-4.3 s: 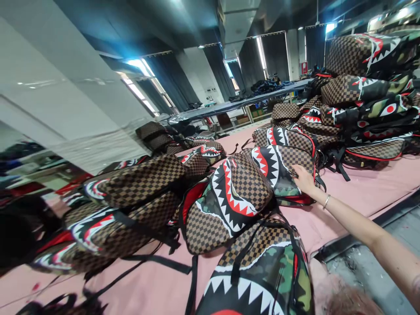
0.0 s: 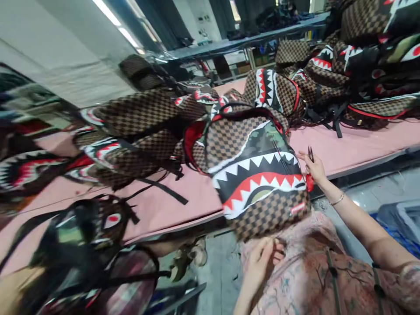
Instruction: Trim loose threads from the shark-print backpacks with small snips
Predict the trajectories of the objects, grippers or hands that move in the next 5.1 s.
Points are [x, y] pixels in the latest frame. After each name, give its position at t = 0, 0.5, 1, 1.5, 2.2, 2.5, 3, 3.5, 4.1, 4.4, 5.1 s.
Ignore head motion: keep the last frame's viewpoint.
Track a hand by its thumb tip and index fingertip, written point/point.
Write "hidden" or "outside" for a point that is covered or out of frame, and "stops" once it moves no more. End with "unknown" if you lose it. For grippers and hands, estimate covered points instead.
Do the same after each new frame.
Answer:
checkered shark-print backpack: [256, 173] [260, 169] [263, 167] [263, 167] [261, 167] [262, 167] [260, 167] [258, 168] stops
small thread snips with red tag: [310, 157] [338, 203] [328, 215] [334, 205] [333, 198] [333, 197] [326, 200] [327, 199] [316, 206] [317, 206] [320, 223]
right hand: [304, 155]/[299, 154] [337, 204]/[335, 208] [330, 220]/[330, 219] [334, 208]/[332, 206] [333, 200]/[328, 196] [338, 199]/[334, 196] [333, 198]/[327, 199] [332, 199]/[328, 197] [323, 203]/[318, 205] [322, 208]/[317, 209] [317, 226]/[318, 219]

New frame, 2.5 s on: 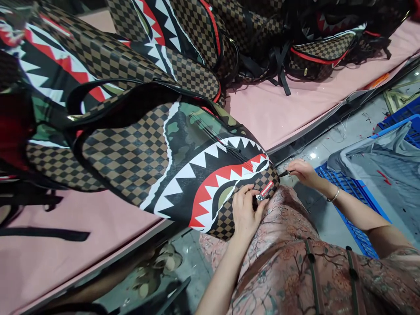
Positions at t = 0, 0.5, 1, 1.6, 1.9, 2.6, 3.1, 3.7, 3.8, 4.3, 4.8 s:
checkered shark-print backpack: [178, 162] [177, 161] [172, 163] [172, 165] [171, 168] [169, 168] [170, 169] stops
small thread snips with red tag: [285, 173] [278, 178] [279, 177] [267, 190] [268, 188] [275, 205] [283, 186] [282, 170] [281, 171] [279, 170] [271, 180]
left hand: [264, 200]/[259, 194] [254, 201]/[253, 199] [254, 199]/[254, 198] [255, 197]/[256, 200] [254, 198]/[256, 201] [251, 200]/[255, 204] [270, 225]/[275, 223] [261, 223]/[262, 226] [261, 222]/[262, 225] [252, 223]/[254, 228] [248, 229]/[251, 234]
right hand: [290, 174]/[285, 171] [285, 174]/[279, 176] [284, 175]/[279, 175] [274, 184]/[269, 187] [274, 189]/[270, 191] [272, 208]/[272, 201] [282, 192]/[279, 185] [280, 175]/[279, 173] [278, 175]/[279, 173] [276, 177]/[275, 175] [267, 186]/[268, 184]

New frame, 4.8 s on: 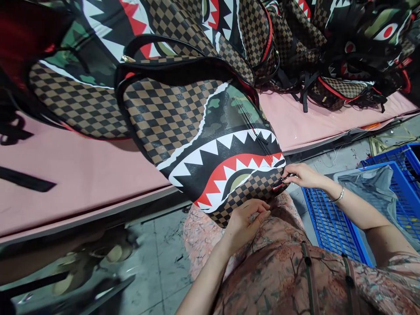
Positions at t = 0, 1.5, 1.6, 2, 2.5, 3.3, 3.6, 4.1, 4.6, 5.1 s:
checkered shark-print backpack: [205, 142] [251, 167] [266, 162] [242, 139] [239, 139] stops
small thread snips with red tag: [287, 177] [308, 149] [328, 158] hidden hidden [250, 175] [236, 171] [233, 165] [245, 151] [241, 157]
left hand: [267, 212]/[267, 218] [176, 156]/[184, 151] [193, 135]/[196, 126] [163, 168]/[191, 159] unknown
right hand: [284, 181]/[283, 180] [301, 146]/[296, 156] [324, 152]/[317, 157] [228, 194]/[194, 186] [169, 241]/[143, 255] [244, 179]/[239, 174] [243, 179]/[237, 172] [241, 172]/[234, 166] [243, 160]/[237, 152] [238, 165]/[235, 161]

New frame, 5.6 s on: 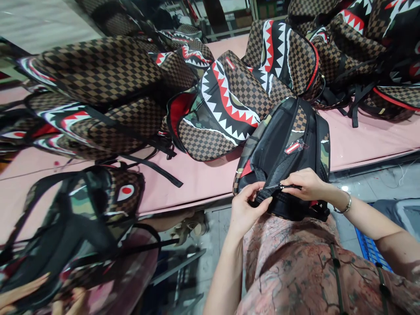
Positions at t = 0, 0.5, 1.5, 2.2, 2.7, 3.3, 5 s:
checkered shark-print backpack: [284, 159] [283, 160] [281, 170] [277, 174] [278, 173] [279, 173] [269, 174]
small thread snips with red tag: [286, 186] [284, 173] [260, 173] [260, 178] [259, 178] [263, 178] [248, 179]
left hand: [270, 198]/[266, 185] [263, 193]/[252, 183] [238, 187]/[242, 185] [239, 187]/[241, 186] [239, 186]/[242, 186] [240, 186]/[242, 186] [153, 262]/[172, 267]
right hand: [285, 192]/[283, 188] [270, 179]/[278, 180] [256, 179]/[256, 173] [256, 183]/[256, 177] [255, 183]/[255, 177] [260, 182]/[259, 178] [244, 186]/[242, 178]

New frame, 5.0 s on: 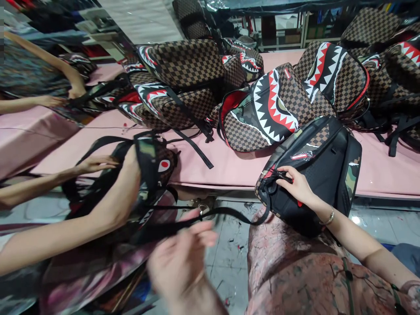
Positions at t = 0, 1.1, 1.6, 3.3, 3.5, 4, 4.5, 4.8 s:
small thread snips with red tag: [283, 176] [302, 200] [297, 177] [300, 181] [289, 180] [288, 181] [288, 175] [282, 177]
left hand: [212, 217]/[219, 228] [288, 206]/[289, 214] [289, 210]/[288, 206] [250, 196]/[243, 189] [271, 187]/[264, 183] [273, 169]/[272, 172] [271, 172]/[268, 170] [276, 181]/[275, 177]
right hand: [279, 181]/[278, 173] [297, 205]/[295, 201] [288, 186]/[294, 191] [297, 184]/[295, 184] [285, 181]/[282, 178] [283, 180]/[280, 183] [279, 181]/[280, 181] [276, 183]/[277, 183]

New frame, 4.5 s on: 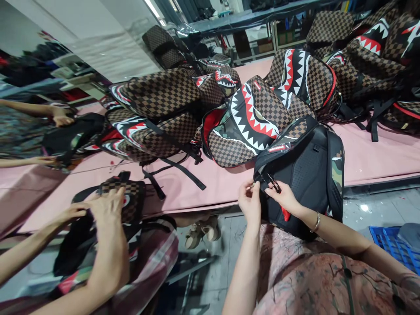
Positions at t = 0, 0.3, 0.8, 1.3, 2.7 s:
small thread snips with red tag: [274, 183] [269, 186] [275, 188] [283, 185] [290, 170]
left hand: [255, 185]/[253, 183] [262, 192]/[262, 188] [262, 183]/[262, 194] [252, 182]/[269, 192] [254, 189]/[267, 185]
right hand: [265, 191]/[268, 190] [264, 193]/[265, 193] [270, 193]/[272, 193] [278, 190]/[278, 184] [282, 172]/[281, 172]

